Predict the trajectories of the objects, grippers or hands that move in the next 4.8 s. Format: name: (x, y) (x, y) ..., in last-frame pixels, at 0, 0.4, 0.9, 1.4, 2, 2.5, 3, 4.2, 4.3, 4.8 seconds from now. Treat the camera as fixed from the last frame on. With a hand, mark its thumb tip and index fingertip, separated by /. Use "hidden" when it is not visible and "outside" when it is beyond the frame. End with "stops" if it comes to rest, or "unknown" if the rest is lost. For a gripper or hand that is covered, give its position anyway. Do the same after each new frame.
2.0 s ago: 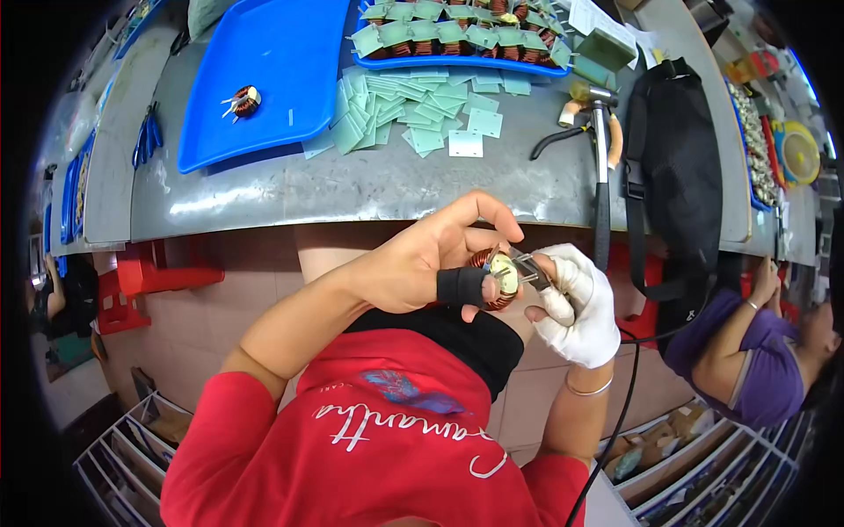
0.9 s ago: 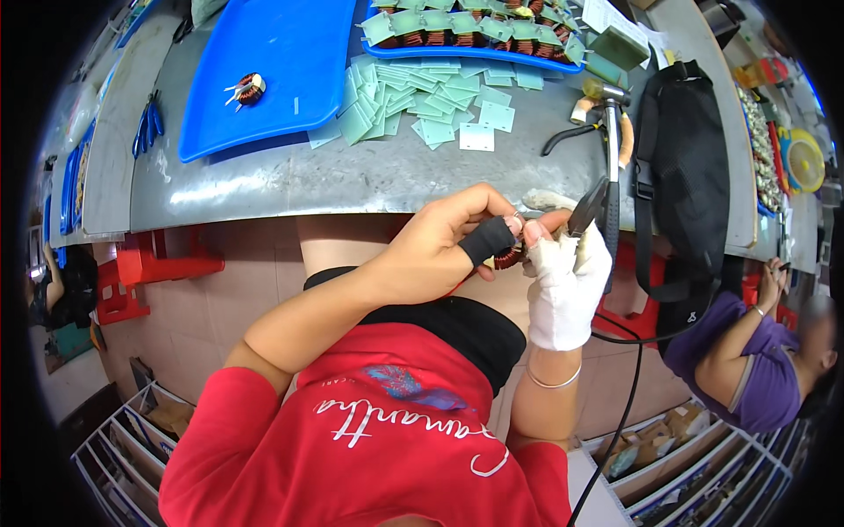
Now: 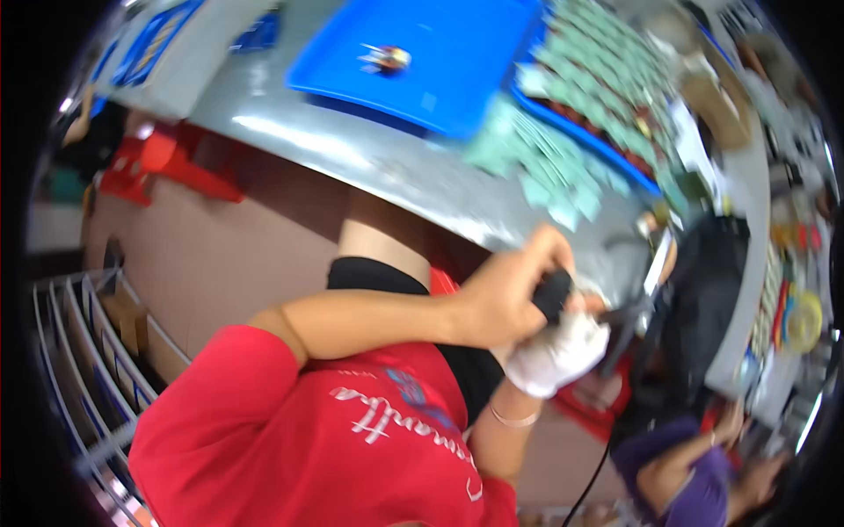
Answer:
copper wire toroidal coil: hidden hidden (560, 293) (561, 304) (559, 303) (556, 291) (557, 279) (549, 243) (547, 242) (546, 252)
needle-nose pliers with wrapped handles: (617, 318) (598, 345) (603, 322) (573, 345) (557, 341) (612, 312) (634, 286) (561, 302) (560, 301) (568, 309)
left hand: (568, 298)/(561, 266) (559, 290)/(554, 276) (559, 290)/(580, 274) (566, 296)/(584, 289) (550, 295)/(571, 294) (569, 313)/(576, 287) (560, 295)/(576, 273) (530, 262)/(576, 251) (522, 261)/(572, 251) (547, 268)/(571, 242)
right hand: (573, 294)/(573, 293) (570, 316)/(569, 320) (561, 301)/(579, 295) (563, 304)/(581, 307) (554, 307)/(563, 311) (569, 301)/(581, 291) (594, 271)/(605, 268) (537, 334)/(573, 294) (544, 331)/(575, 293) (555, 349)/(585, 304)

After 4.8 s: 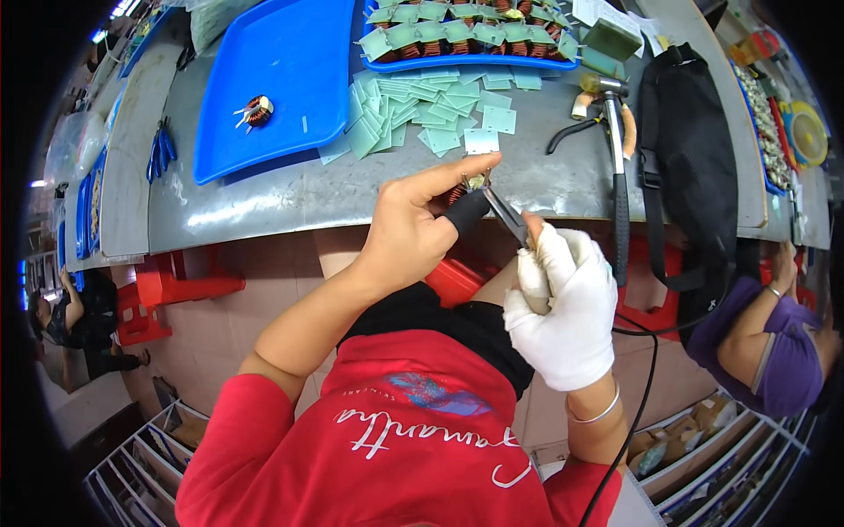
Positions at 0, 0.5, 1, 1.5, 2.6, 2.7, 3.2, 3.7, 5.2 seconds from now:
copper wire toroidal coil: (467, 187) (465, 191) (471, 203) (477, 216) (480, 223) (480, 224) (484, 229) (491, 222) (488, 218)
needle-nose pliers with wrapped handles: (520, 232) (490, 239) (489, 241) (532, 257) (538, 260) (537, 261) (539, 260) (547, 251) (535, 256)
left hand: (477, 203)/(488, 162) (448, 213)/(485, 167) (460, 212)/(480, 163) (488, 242)/(504, 193) (498, 266)/(503, 195) (498, 268)/(502, 198) (494, 259)/(495, 208) (505, 248)/(500, 194) (500, 240)/(506, 191)
right hand: (532, 280)/(532, 217) (505, 279)/(501, 214) (484, 290)/(494, 229) (552, 278)/(533, 238) (547, 293)/(539, 246) (547, 292)/(538, 245) (543, 292)/(541, 242) (547, 284)/(550, 238) (538, 289)/(542, 240)

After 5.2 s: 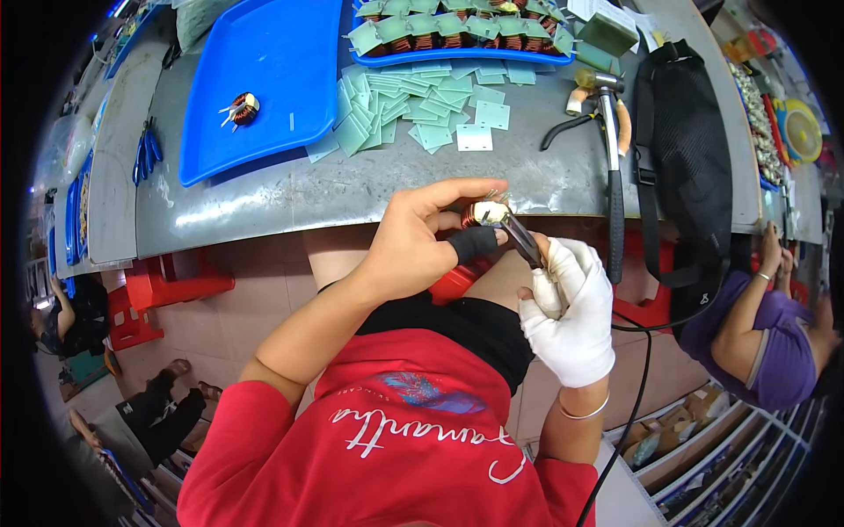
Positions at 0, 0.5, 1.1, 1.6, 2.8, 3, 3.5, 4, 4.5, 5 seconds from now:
copper wire toroidal coil: (484, 216) (495, 232) (537, 237) (556, 230) (550, 246) (544, 249) (540, 258) (539, 257) (533, 255) (527, 249)
needle-nose pliers with wrapped handles: (531, 254) (536, 265) (582, 234) (597, 225) (596, 238) (582, 244) (578, 265) (580, 252) (578, 240) (564, 243)
small pale green square plate: (475, 137) (475, 137) (475, 137) (475, 137) (525, 206) (520, 213) (521, 212) (513, 219) (505, 221) (502, 217)
left hand: (496, 239)/(502, 188) (505, 253)/(518, 217) (513, 234)/(534, 196) (437, 158)/(473, 124) (503, 227)/(522, 184) (499, 235)/(521, 189) (499, 238)/(516, 192) (491, 240)/(512, 202) (483, 241)/(504, 208) (483, 235)/(497, 202)
right hand: (534, 287)/(539, 238) (536, 290)/(531, 250) (531, 258)/(549, 225) (561, 243)/(564, 209) (536, 249)/(560, 232) (526, 253)/(553, 239) (519, 259)/(552, 230) (520, 256)/(545, 243) (521, 251)/(545, 241) (511, 248)/(535, 233)

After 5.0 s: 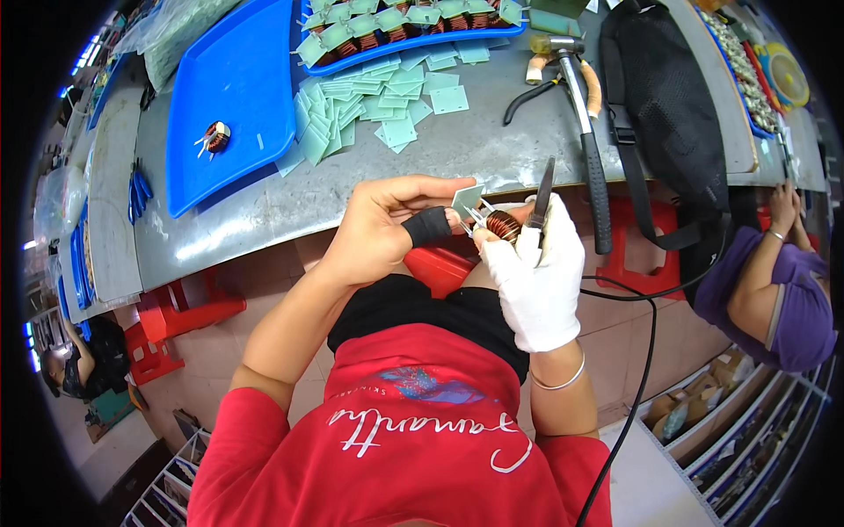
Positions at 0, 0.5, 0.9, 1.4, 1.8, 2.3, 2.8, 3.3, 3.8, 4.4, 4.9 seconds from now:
copper wire toroidal coil: (498, 229) (482, 242) (496, 239) (494, 236) (488, 227) (482, 224) (483, 223) (478, 223) stops
needle-nose pliers with wrapped handles: (537, 217) (498, 245) (535, 232) (536, 230) (532, 209) (523, 195) (526, 195) (521, 192) (522, 195) (518, 205) (524, 206)
small pale green square plate: (467, 200) (465, 204) (464, 209) (460, 211) (453, 207) (448, 203) (447, 203) (443, 203) (443, 204) (440, 204) (435, 205)
left hand: (452, 222)/(464, 185) (447, 220)/(462, 188) (450, 232)/(467, 197) (449, 233)/(466, 192) (439, 233)/(456, 193) (439, 230)/(452, 189) (435, 233)/(452, 192) (433, 231)/(448, 188) (430, 232)/(447, 192) (428, 229)/(444, 193) (424, 235)/(437, 192)
right hand: (481, 230)/(505, 211) (475, 247)/(485, 213) (475, 249)/(497, 225) (474, 239)/(501, 217) (474, 228)/(499, 211) (471, 224)/(477, 201) (470, 219)/(475, 201) (466, 220)/(469, 204) (475, 220)/(471, 202) (459, 229)/(470, 207) (462, 220)/(471, 198)

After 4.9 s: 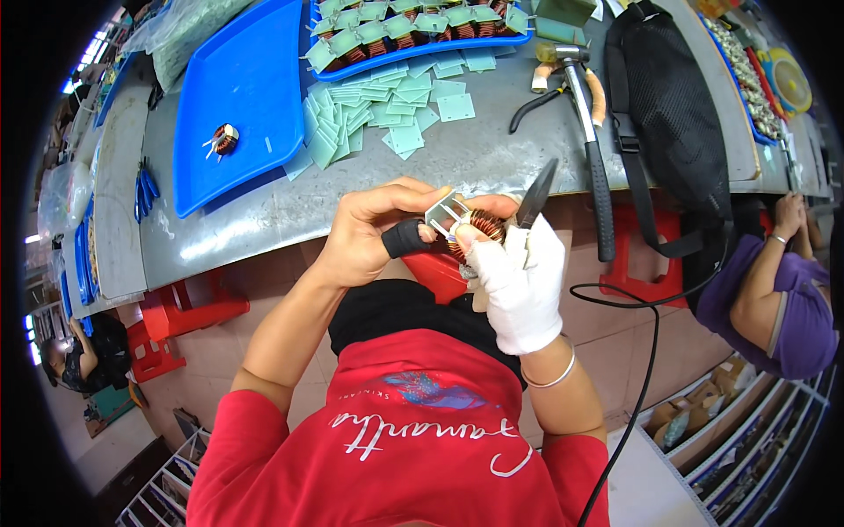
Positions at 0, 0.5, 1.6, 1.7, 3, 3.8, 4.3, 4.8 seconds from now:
copper wire toroidal coil: (477, 231) (476, 227) (492, 211) (491, 211) (489, 222) (492, 235) (492, 228) (492, 228)
needle-nose pliers with wrapped handles: (527, 213) (521, 203) (533, 191) (529, 192) (528, 197) (538, 205) (537, 210) (534, 211)
small pale green square plate: (440, 211) (437, 209) (455, 201) (453, 199) (462, 211) (464, 227) stops
left hand: (430, 240)/(443, 198) (429, 236)/(439, 194) (442, 238)/(458, 178) (442, 230)/(458, 174) (458, 236)/(471, 188) (463, 249)/(478, 205) stops
right hand: (467, 226)/(476, 205) (457, 233)/(469, 206) (479, 210)/(491, 187) (478, 209)/(489, 186) (477, 225)/(480, 208) (485, 225)/(491, 215) (479, 228)/(498, 205) (478, 230)/(494, 212)

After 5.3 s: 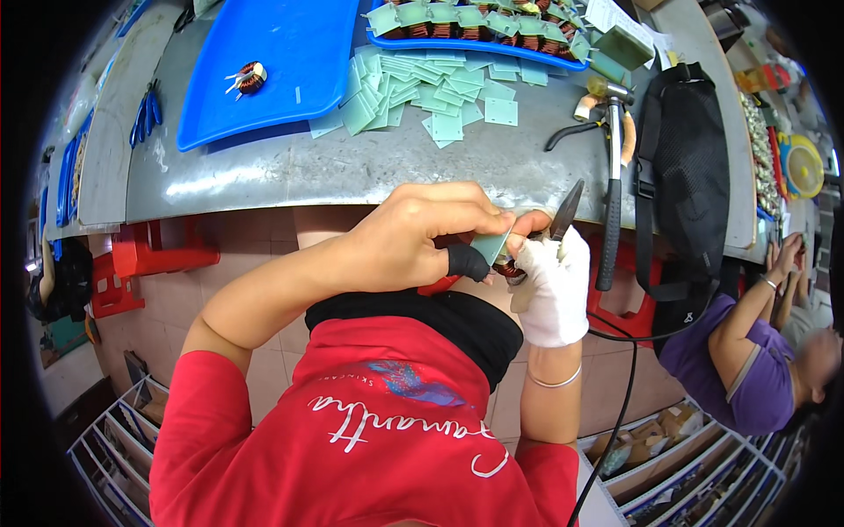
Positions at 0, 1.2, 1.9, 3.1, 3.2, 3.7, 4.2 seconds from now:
copper wire toroidal coil: (509, 262) (528, 236) (532, 238) (534, 246) (532, 240) (524, 251) (518, 251)
needle-nose pliers with wrapped handles: (561, 225) (557, 247) (575, 241) (584, 255) (569, 270) (569, 271) (561, 256)
small pale green square plate: (491, 245) (496, 205) (512, 220) (511, 231) (510, 231) (509, 239) (501, 243)
left hand: (473, 254)/(502, 227) (495, 234)/(501, 187) (493, 249)/(531, 198) (493, 265)/(525, 209) (494, 264)/(526, 211) (496, 267)/(521, 219) (491, 270)/(511, 224)
right hand: (510, 237)/(516, 231) (497, 252)/(524, 207) (528, 233)/(535, 208) (520, 259)/(539, 233) (510, 262)/(528, 244) (508, 266)/(521, 254) (512, 266)/(517, 258)

